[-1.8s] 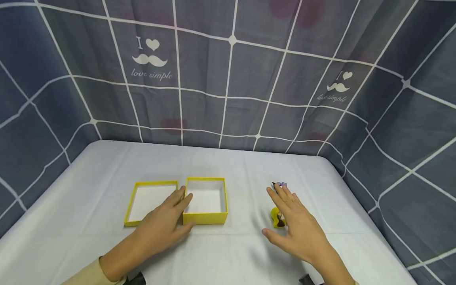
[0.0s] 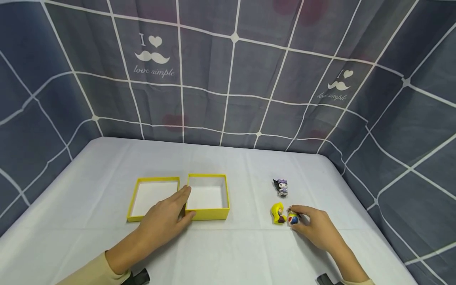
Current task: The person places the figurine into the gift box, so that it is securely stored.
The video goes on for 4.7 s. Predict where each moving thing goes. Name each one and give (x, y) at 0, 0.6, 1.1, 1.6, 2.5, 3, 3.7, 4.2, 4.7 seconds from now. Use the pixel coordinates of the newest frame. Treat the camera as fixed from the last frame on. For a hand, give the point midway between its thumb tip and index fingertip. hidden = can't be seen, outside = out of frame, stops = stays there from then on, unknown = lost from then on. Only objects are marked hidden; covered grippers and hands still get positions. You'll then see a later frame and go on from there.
small multicolored figurine with blue and red base: (293, 218) (294, 215) (292, 210) (286, 208) (274, 206) (267, 202) (257, 195) (247, 194) (236, 194)
right hand: (291, 218) (292, 216) (290, 211) (284, 209) (270, 207) (263, 205) (253, 198) (243, 196) (231, 195)

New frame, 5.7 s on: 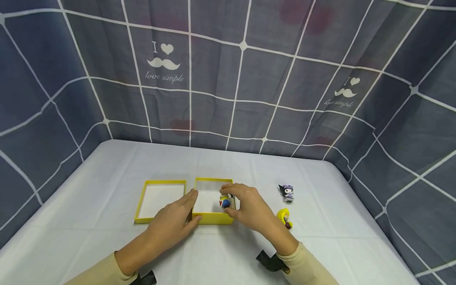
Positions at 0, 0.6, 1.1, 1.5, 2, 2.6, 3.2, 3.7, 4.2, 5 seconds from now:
small multicolored figurine with blue and red base: (225, 201) (218, 200) (212, 200) (208, 202) (203, 204) (201, 207) stops
right hand: (220, 202) (213, 202) (207, 203) (202, 204) (197, 207) (198, 210) (198, 210) (198, 210) (202, 207) (216, 206)

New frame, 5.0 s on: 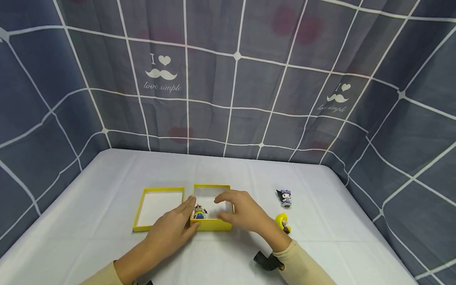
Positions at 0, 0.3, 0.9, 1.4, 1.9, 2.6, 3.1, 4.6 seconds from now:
right hand: (214, 211) (221, 212) (235, 214) (249, 209) (263, 203) (283, 196) (287, 193) (286, 199)

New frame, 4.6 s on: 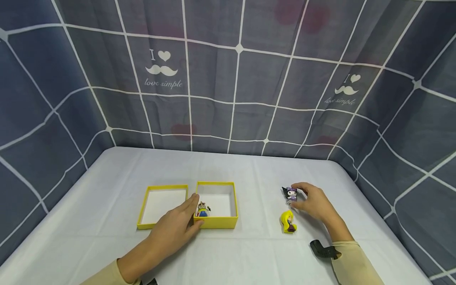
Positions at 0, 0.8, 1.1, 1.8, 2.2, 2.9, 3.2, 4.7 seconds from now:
purple and black Kuromi figurine: (291, 194) (291, 195) (290, 193) (278, 188) (272, 187) (254, 188) (248, 188) (216, 196)
right hand: (291, 197) (290, 197) (289, 196) (279, 192) (271, 190) (253, 192) (246, 192) (213, 200)

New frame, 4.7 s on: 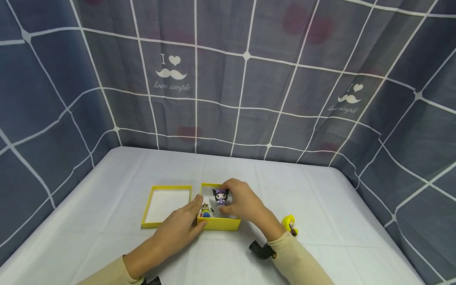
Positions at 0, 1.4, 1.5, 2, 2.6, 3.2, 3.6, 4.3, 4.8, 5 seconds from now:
right hand: (217, 201) (211, 206) (212, 206) (214, 206) (219, 203) (232, 205) (241, 208) (264, 211) (280, 215) (284, 218)

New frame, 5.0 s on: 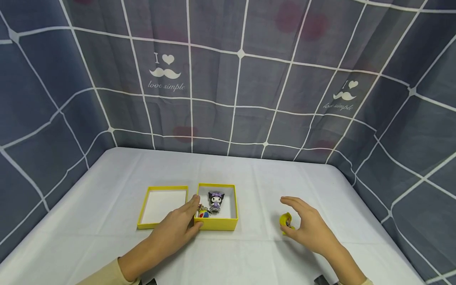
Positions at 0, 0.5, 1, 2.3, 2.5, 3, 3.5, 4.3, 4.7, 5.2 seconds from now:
yellow-haired figurine: (286, 223) (286, 223) (286, 223) (281, 223) (279, 222) (271, 220) (259, 211) (240, 206) (231, 205) (225, 207)
right hand: (281, 217) (290, 218) (289, 223) (280, 224) (277, 224) (270, 220) (259, 212) (239, 206) (230, 206) (224, 207)

